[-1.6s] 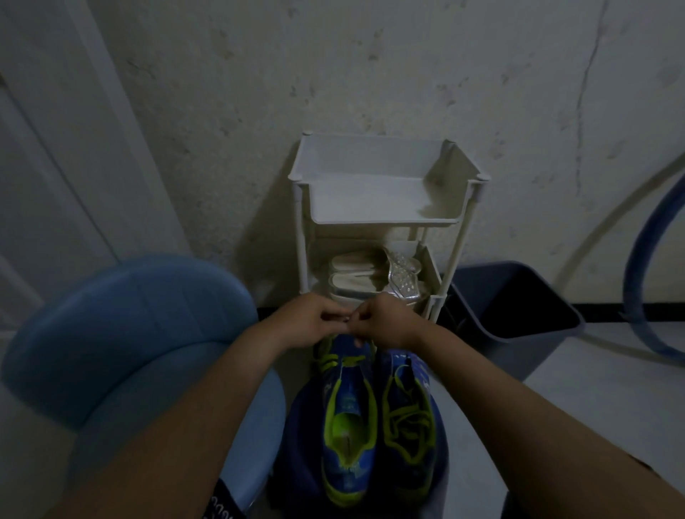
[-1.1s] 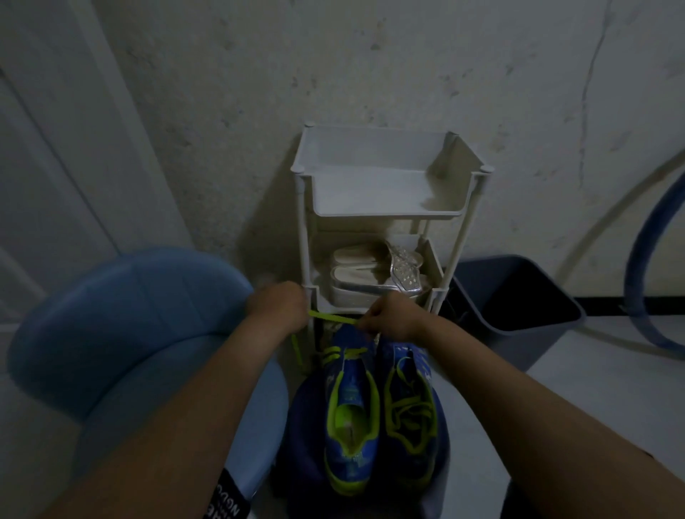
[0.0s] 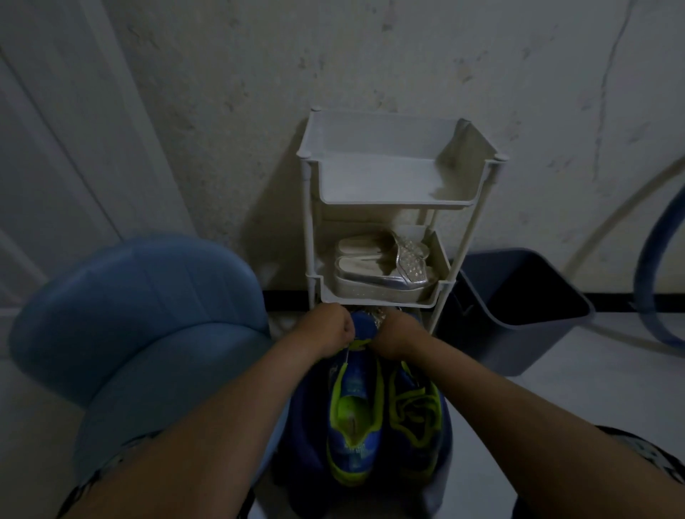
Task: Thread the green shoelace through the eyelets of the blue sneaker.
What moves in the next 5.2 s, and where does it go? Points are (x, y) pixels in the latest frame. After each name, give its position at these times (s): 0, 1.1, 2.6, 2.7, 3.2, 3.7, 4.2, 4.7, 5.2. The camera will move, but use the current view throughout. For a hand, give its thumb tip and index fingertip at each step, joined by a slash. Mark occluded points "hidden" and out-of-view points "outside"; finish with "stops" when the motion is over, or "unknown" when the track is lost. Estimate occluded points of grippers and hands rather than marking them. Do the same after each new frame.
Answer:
green shoelace: (358, 345) (367, 342) (368, 319) (371, 308) (373, 312) (370, 310) (375, 311) (371, 309) (370, 334)
left hand: (349, 334)/(351, 345) (360, 341)/(358, 350) (371, 290)/(371, 304) (370, 271)/(371, 283) (371, 305)/(379, 302) (371, 266)/(370, 276) (372, 314)/(381, 314) (376, 282)/(380, 289) (364, 344)/(364, 346)
right hand: (366, 342)/(377, 336) (373, 346)/(385, 340) (382, 294)/(377, 291) (380, 313)/(371, 312) (375, 269)/(377, 283) (376, 318)/(370, 323) (376, 265)/(368, 273) (378, 310)/(371, 313) (372, 295)/(369, 309)

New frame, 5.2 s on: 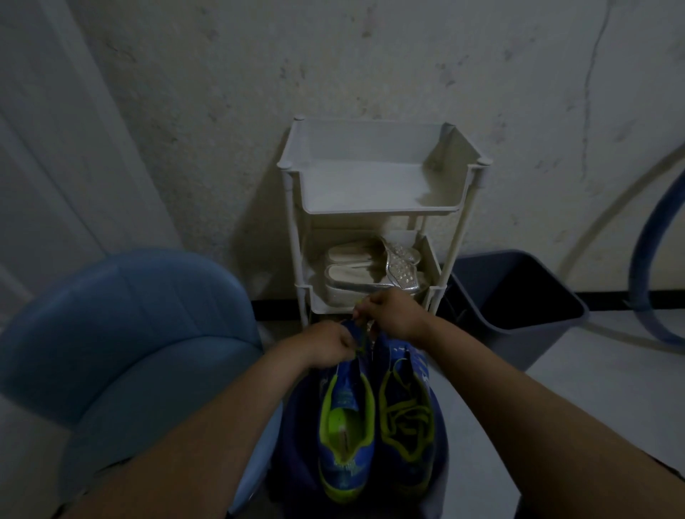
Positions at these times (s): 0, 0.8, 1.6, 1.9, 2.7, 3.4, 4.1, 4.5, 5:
green shoelace: (360, 345) (350, 309) (334, 354) (337, 305) (344, 321) (347, 334) (344, 353) (342, 355) (335, 355)
left hand: (354, 355)/(355, 357) (336, 274)/(335, 282) (354, 291)/(349, 309) (320, 303)/(317, 315) (331, 316)/(331, 331) (341, 328)/(335, 338) (347, 329)/(342, 341) (346, 380)/(330, 378) (331, 372)/(331, 370)
right hand: (361, 305)/(358, 319) (355, 324)/(356, 334) (345, 293)/(347, 314) (364, 299)/(364, 314) (357, 312)/(361, 322) (361, 329)/(355, 332) (347, 338)/(346, 338) (347, 354)/(357, 356) (345, 357)/(353, 360)

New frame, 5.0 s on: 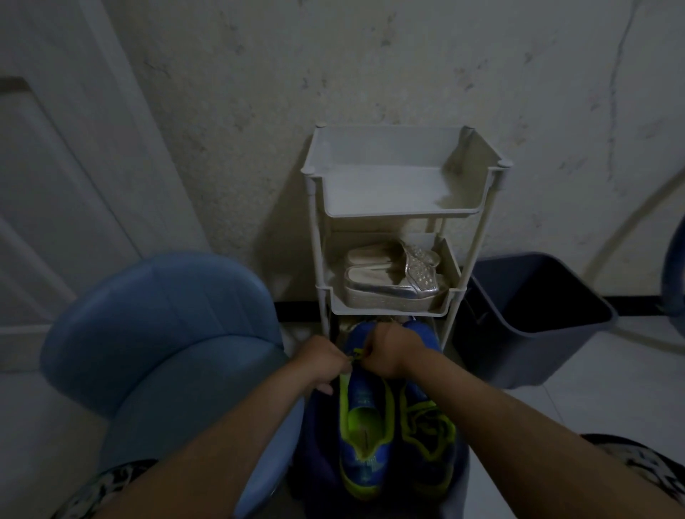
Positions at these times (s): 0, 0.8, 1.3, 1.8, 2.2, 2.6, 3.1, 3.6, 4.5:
green shoelace: (355, 355) (351, 360) (337, 339) (345, 342) (342, 331) (346, 339) (345, 331) (347, 349) (314, 371)
left hand: (351, 372)/(351, 369) (345, 360)/(349, 367) (313, 315)/(320, 325) (342, 338)/(342, 340) (336, 294)/(338, 303) (342, 340)/(347, 339) (338, 292)/(342, 305) (338, 343)/(350, 337) (282, 344)/(277, 327)
right hand: (365, 357)/(373, 360) (357, 356)/(362, 354) (345, 348)/(343, 346) (337, 309)/(339, 316) (348, 330)/(341, 329) (340, 310)/(348, 320) (352, 331)/(344, 331) (340, 332)/(340, 337) (339, 356)/(340, 347)

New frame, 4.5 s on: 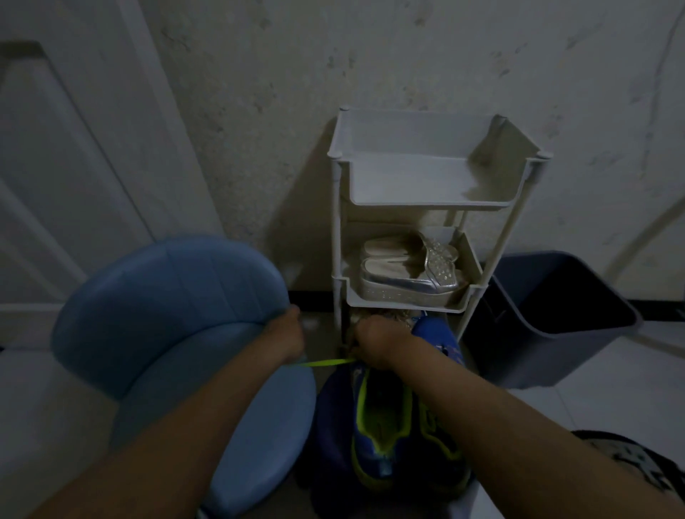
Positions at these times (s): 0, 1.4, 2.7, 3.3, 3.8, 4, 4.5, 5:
green shoelace: (327, 363) (369, 315) (371, 351) (368, 352) (366, 352) (368, 353) (394, 347) (395, 347)
left hand: (297, 334)/(291, 316) (378, 263)/(387, 266) (390, 323)/(404, 295) (381, 318)/(392, 311) (372, 309)/(377, 321) (373, 325)/(378, 336) (390, 355)/(386, 360) (393, 351)/(384, 359)
right hand: (355, 348)/(355, 340) (397, 294)/(391, 292) (388, 323)/(401, 340) (386, 318)/(397, 334) (383, 349)/(401, 341) (390, 359)/(407, 339) (401, 360)/(412, 349) (402, 359)/(415, 350)

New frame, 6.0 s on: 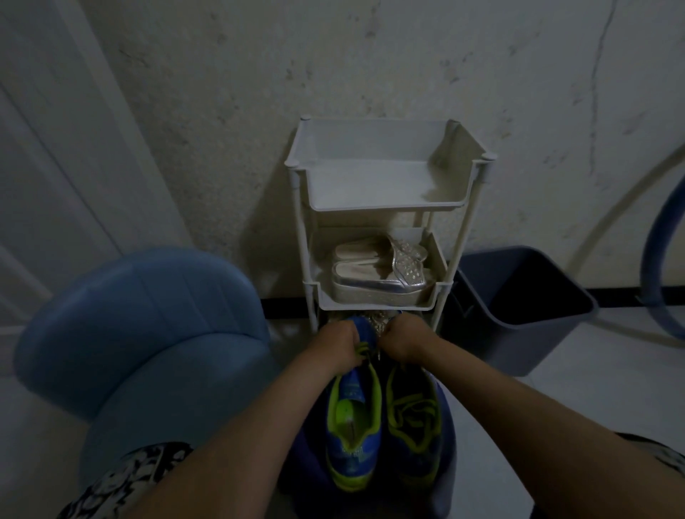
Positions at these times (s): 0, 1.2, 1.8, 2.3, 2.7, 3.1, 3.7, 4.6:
green shoelace: (366, 347) (369, 318) (376, 311) (372, 312) (359, 301) (357, 298) (350, 345) (338, 352)
left hand: (358, 360)/(353, 348) (373, 277)/(372, 293) (378, 326)/(373, 336) (374, 293)/(382, 292) (351, 370)/(356, 339) (348, 350)/(355, 335) (357, 296)/(347, 310) (348, 311)/(358, 308)
right hand: (376, 337)/(383, 341) (367, 326)/(369, 334) (380, 260)/(371, 263) (366, 326)/(374, 340) (375, 306)/(377, 327) (375, 292)/(371, 307) (358, 314)/(366, 325) (337, 319)/(344, 333)

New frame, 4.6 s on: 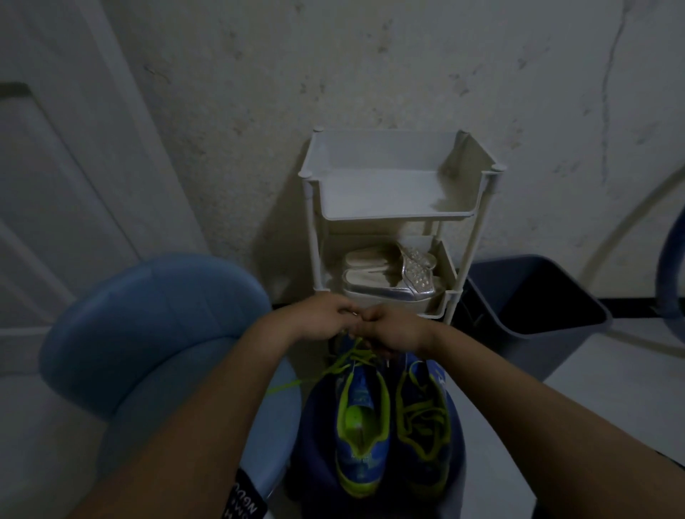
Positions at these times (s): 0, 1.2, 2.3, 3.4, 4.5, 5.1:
green shoelace: (348, 358) (339, 343) (349, 335) (361, 355) (351, 360) (349, 364)
left hand: (358, 318)/(368, 315) (357, 318)/(363, 344) (287, 337)/(293, 347) (357, 329)/(351, 342) (344, 376)/(340, 372) (337, 368)/(341, 374)
right hand: (347, 325)/(354, 339) (362, 320)/(355, 316) (403, 332)/(409, 331) (357, 331)/(358, 337) (355, 360)/(365, 358) (349, 366)/(362, 361)

